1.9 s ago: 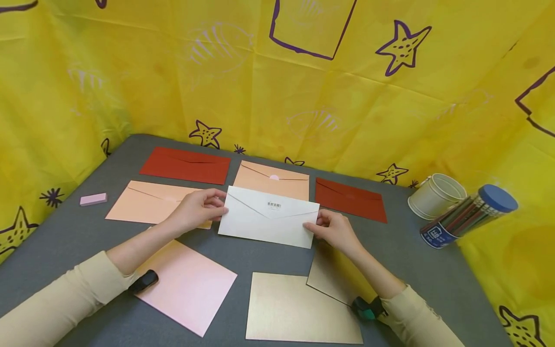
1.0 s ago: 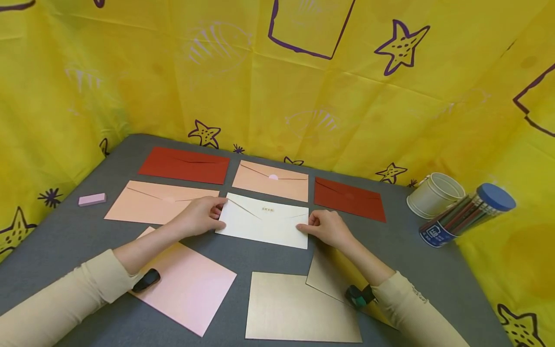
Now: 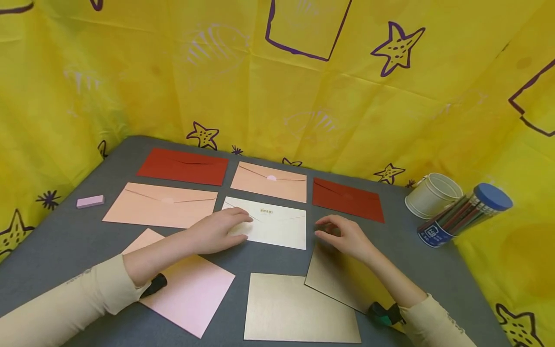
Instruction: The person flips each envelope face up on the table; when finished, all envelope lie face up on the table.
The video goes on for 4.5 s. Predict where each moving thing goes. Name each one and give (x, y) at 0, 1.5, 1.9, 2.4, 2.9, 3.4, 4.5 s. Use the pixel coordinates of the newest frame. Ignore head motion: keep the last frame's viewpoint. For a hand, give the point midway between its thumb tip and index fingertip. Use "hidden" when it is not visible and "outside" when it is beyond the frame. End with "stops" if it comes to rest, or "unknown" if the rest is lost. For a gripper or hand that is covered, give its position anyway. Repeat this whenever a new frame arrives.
gold envelope: (347, 280) (337, 281) (337, 280) (337, 273) (327, 262) (331, 251) (353, 240)
left hand: (245, 230) (298, 278) (295, 282) (302, 273) (293, 257) (289, 241) (311, 239)
right hand: (314, 232) (324, 283) (324, 285) (331, 279) (343, 273) (360, 264) (387, 254)

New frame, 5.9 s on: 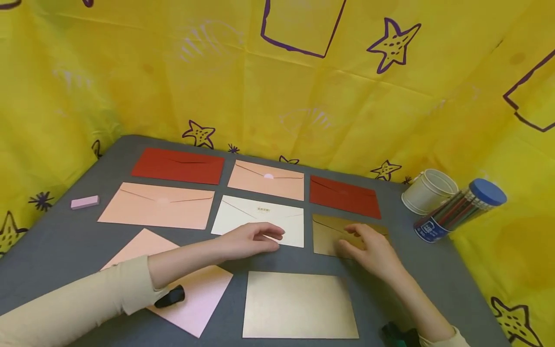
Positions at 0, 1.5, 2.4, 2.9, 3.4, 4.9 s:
pink envelope: (172, 281) (190, 277) (184, 270) (176, 258) (163, 254) (133, 264)
left hand: (278, 242) (176, 287) (146, 284) (125, 258) (103, 244) (99, 238)
right hand: (341, 238) (226, 296) (226, 284) (227, 272) (216, 258) (201, 265)

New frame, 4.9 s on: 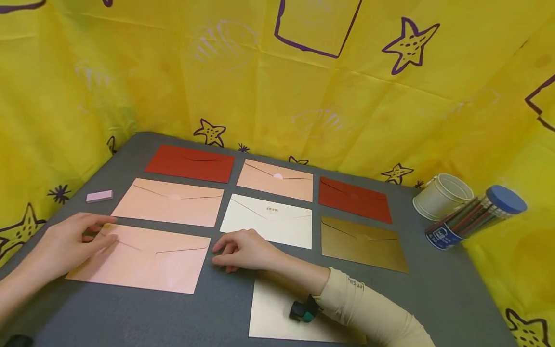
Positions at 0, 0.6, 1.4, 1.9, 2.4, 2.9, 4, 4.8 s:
gold envelope: (301, 308) (301, 308) (303, 306) (294, 302) (293, 302) (291, 298) (267, 266) (262, 273)
left hand: (112, 232) (231, 269) (270, 316) (264, 311) (262, 312) (258, 312) (226, 236) (221, 242)
right hand: (209, 262) (266, 274) (311, 315) (304, 314) (302, 314) (302, 310) (302, 259) (300, 262)

